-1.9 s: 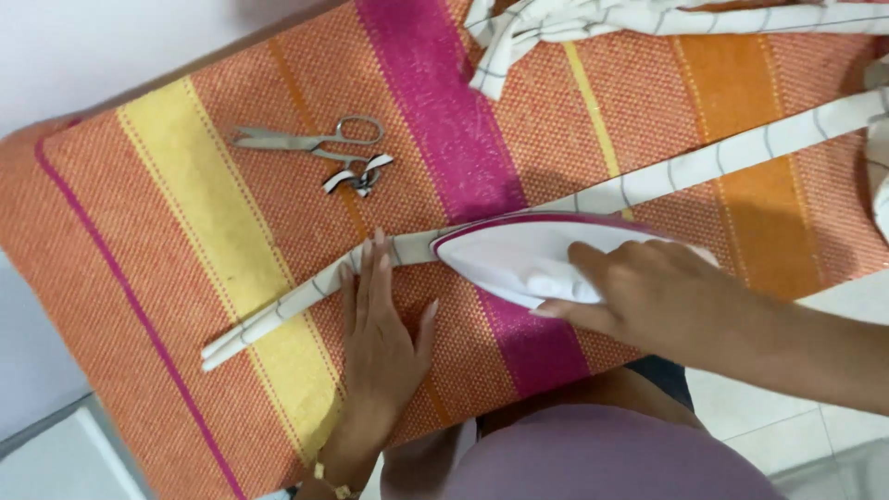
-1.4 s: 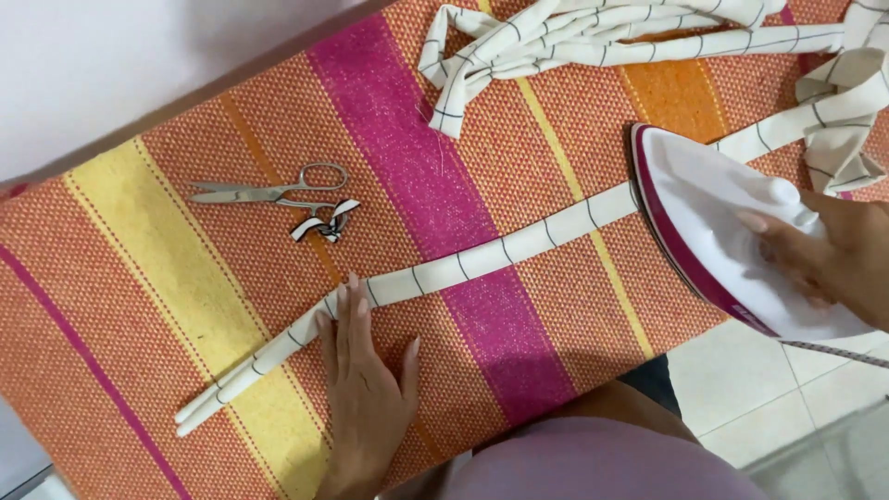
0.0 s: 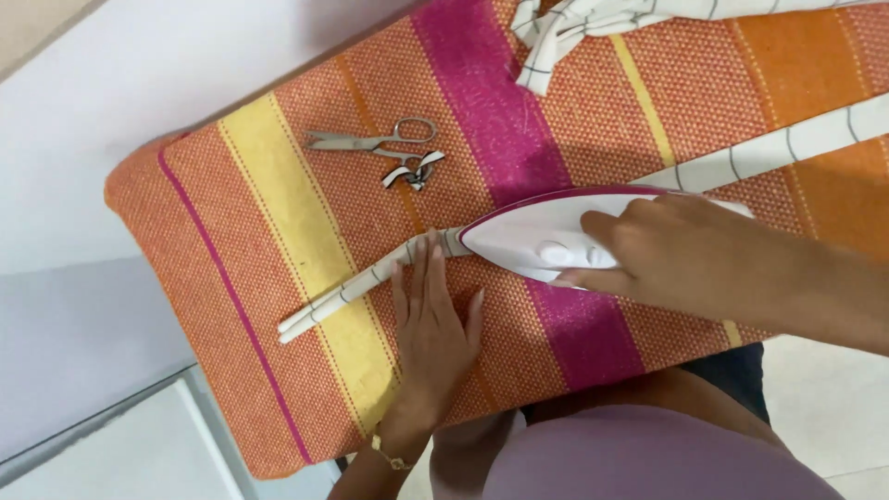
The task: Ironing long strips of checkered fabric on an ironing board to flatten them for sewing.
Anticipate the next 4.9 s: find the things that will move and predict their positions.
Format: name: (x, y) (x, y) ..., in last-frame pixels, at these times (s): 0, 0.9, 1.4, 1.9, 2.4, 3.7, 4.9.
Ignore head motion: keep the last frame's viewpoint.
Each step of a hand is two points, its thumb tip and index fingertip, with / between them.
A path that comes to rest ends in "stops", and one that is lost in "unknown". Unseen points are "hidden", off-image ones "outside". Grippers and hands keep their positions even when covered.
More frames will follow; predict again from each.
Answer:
white and magenta iron: (590, 240) (564, 229) (570, 218) (582, 232) (636, 244) (635, 308) (635, 308)
long white checkered fabric strip: (653, 182) (653, 182) (653, 182) (653, 182) (653, 182) (572, 181) (528, 221)
left hand: (481, 289)/(440, 249) (479, 287)/(436, 251) (479, 286)/(435, 247) (479, 287)/(435, 248) (480, 286)/(433, 236) (351, 280)/(356, 276) (480, 274)/(528, 242)
right hand: (574, 288)/(598, 242) (570, 276)/(595, 227) (572, 256)/(603, 202) (588, 272)/(608, 224) (647, 282)/(656, 245) (864, 76)/outside (654, 201)/(562, 234)

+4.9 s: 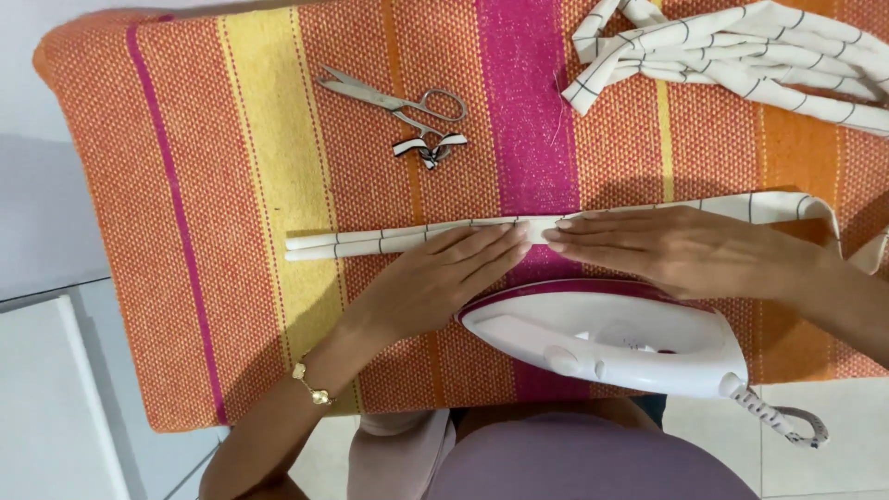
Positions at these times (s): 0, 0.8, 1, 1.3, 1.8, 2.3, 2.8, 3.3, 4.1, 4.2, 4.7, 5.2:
white and magenta iron: (611, 337) (611, 337) (611, 337) (611, 337) (611, 335) (701, 249) (653, 236) (626, 235) (632, 235) (633, 237) (607, 228) (583, 224)
long white checkered fabric strip: (545, 229) (544, 224) (540, 221) (548, 216) (615, 208) (401, 207) stops
left hand: (466, 267)/(525, 249) (450, 257)/(520, 240) (449, 258)/(518, 240) (450, 249)/(519, 232) (442, 243)/(518, 228) (459, 252)/(517, 235) (444, 249)/(495, 233) (438, 252)/(486, 236) (445, 257)/(477, 229) (446, 257)/(477, 230) (447, 266)/(463, 231) (428, 268)/(414, 222)
right hand: (648, 242)/(561, 250) (624, 253)/(561, 246) (624, 254)/(559, 244) (644, 245)/(565, 235) (595, 403)/(604, 355) (723, 288)/(714, 248) (671, 280)/(670, 231) (638, 273)/(651, 236) (643, 278)/(672, 233) (643, 280)/(670, 228) (615, 271)/(631, 222) (592, 265)/(605, 223)

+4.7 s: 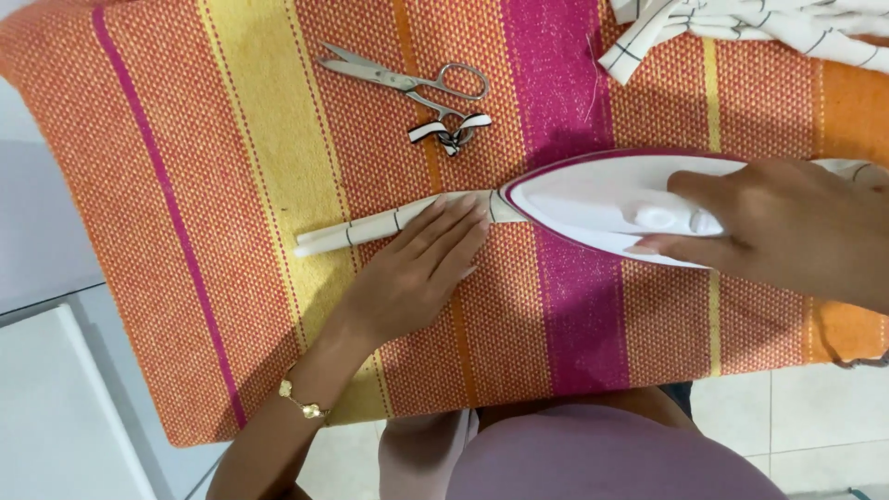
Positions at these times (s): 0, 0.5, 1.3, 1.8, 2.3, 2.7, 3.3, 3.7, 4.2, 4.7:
white and magenta iron: (643, 207) (618, 204) (614, 205) (609, 210) (578, 204) (578, 216) (578, 219) (579, 204) (595, 197) (629, 213)
left hand: (473, 261)/(491, 222) (451, 262)/(435, 215) (457, 269)/(430, 216) (452, 259)/(432, 212) (448, 259)/(429, 212) (456, 260)/(428, 209) (457, 259)/(429, 211) (451, 257)/(428, 219) stops
right hand: (657, 255)/(670, 199) (632, 250)/(642, 202) (631, 256)/(639, 204) (623, 262)/(635, 212) (586, 254)/(598, 206) (580, 261)/(598, 217) (572, 267)/(601, 219) (574, 255)/(601, 207) (596, 245)/(623, 197) (637, 253)/(656, 206)

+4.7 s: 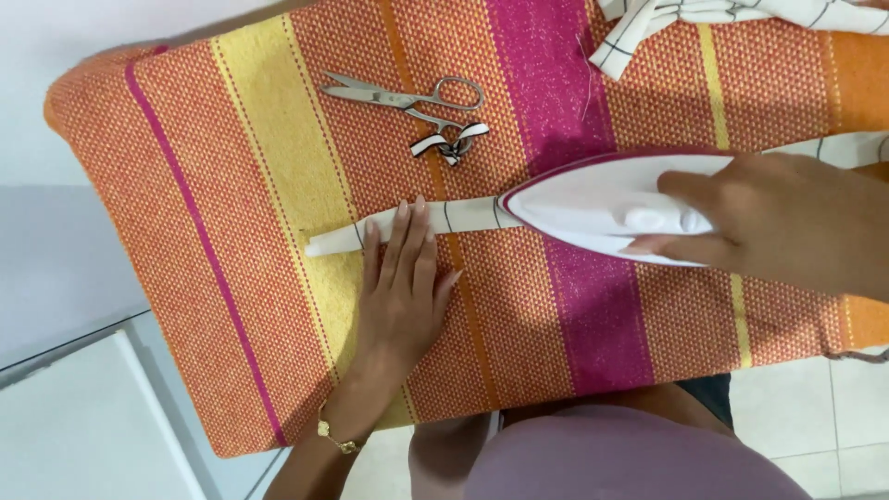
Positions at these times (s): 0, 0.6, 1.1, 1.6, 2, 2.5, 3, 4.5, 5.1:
white and magenta iron: (642, 208) (702, 205) (750, 219) (685, 211) (578, 205) (563, 218) (573, 219) (825, 230) (599, 298)
long white checkered fabric strip: (483, 212) (483, 212) (483, 212) (483, 212) (483, 212) (483, 212) (483, 212) (483, 212) (686, 181)
left hand: (463, 266)/(435, 225) (462, 268)/(437, 229) (461, 269)/(438, 231) (462, 266)/(436, 221) (458, 265)/(431, 228) (421, 260)/(404, 205) (423, 259)/(405, 205) (417, 268)/(443, 220) (371, 240)/(371, 204)
right hand: (651, 249)/(669, 200) (711, 238)/(757, 198) (767, 240)/(795, 197) (739, 233)/(694, 224) (574, 253)/(590, 209) (542, 270)/(566, 216) (558, 264)/(577, 214) (843, 218)/(845, 236) (545, 358)/(586, 310)

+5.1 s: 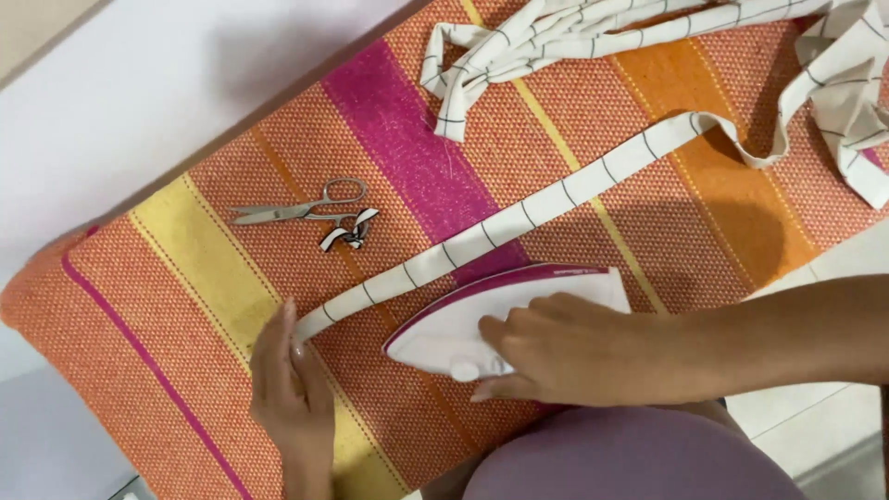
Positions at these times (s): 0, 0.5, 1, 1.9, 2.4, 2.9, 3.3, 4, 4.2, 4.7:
white and magenta iron: (511, 326) (526, 334) (526, 334) (619, 198) (608, 206) (593, 210) (573, 217) (561, 225) (557, 224) (543, 221)
long white checkered fabric strip: (545, 206) (508, 223) (515, 241) (403, 294) stops
left hand: (297, 343)/(284, 314) (296, 340)/(282, 328) (316, 350)/(325, 325) (495, 324)/(436, 278) (506, 336)/(453, 277) (499, 338)/(445, 278) (490, 326)/(430, 273) (473, 325)/(417, 276) (469, 321)/(412, 279) (455, 327)/(401, 292)
right hand: (475, 399)/(505, 341) (691, 120)/(700, 111) (642, 236)/(622, 203) (662, 241)/(668, 209) (645, 251)/(645, 207) (623, 245)/(636, 205) (604, 252)/(608, 208) (591, 262)/(585, 207) (585, 264)/(577, 208) (568, 260)/(564, 210)

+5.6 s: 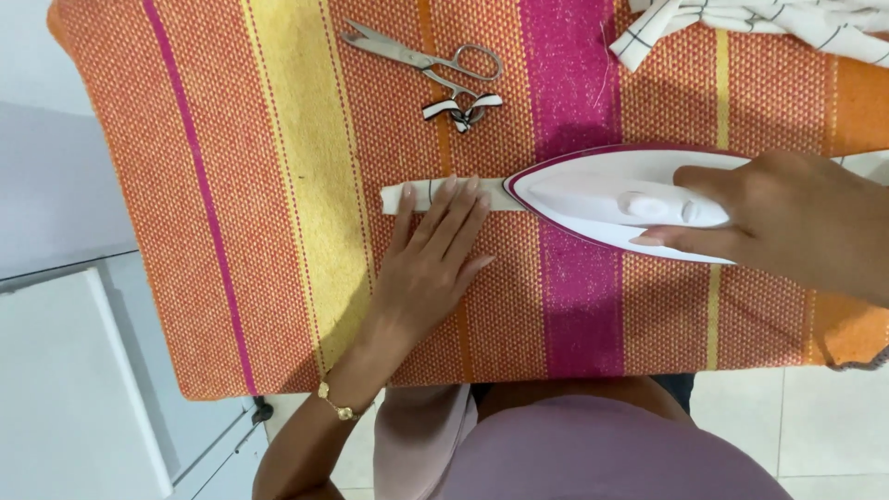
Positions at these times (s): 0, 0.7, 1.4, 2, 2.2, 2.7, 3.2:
white and magenta iron: (646, 203) (649, 208) (610, 205) (584, 196) (586, 202) (588, 201) (568, 201)
left hand: (498, 258)/(487, 200) (495, 252)/(480, 194) (462, 249)/(442, 200) (449, 251)/(425, 201) (448, 254)/(425, 208) (447, 253)/(424, 207) (432, 242)/(407, 199)
right hand: (673, 247)/(672, 190) (674, 246)/(689, 190) (608, 239)/(619, 189) (582, 237)/(603, 195) (585, 247)/(607, 207) (591, 249)/(610, 204) (564, 242)/(585, 197)

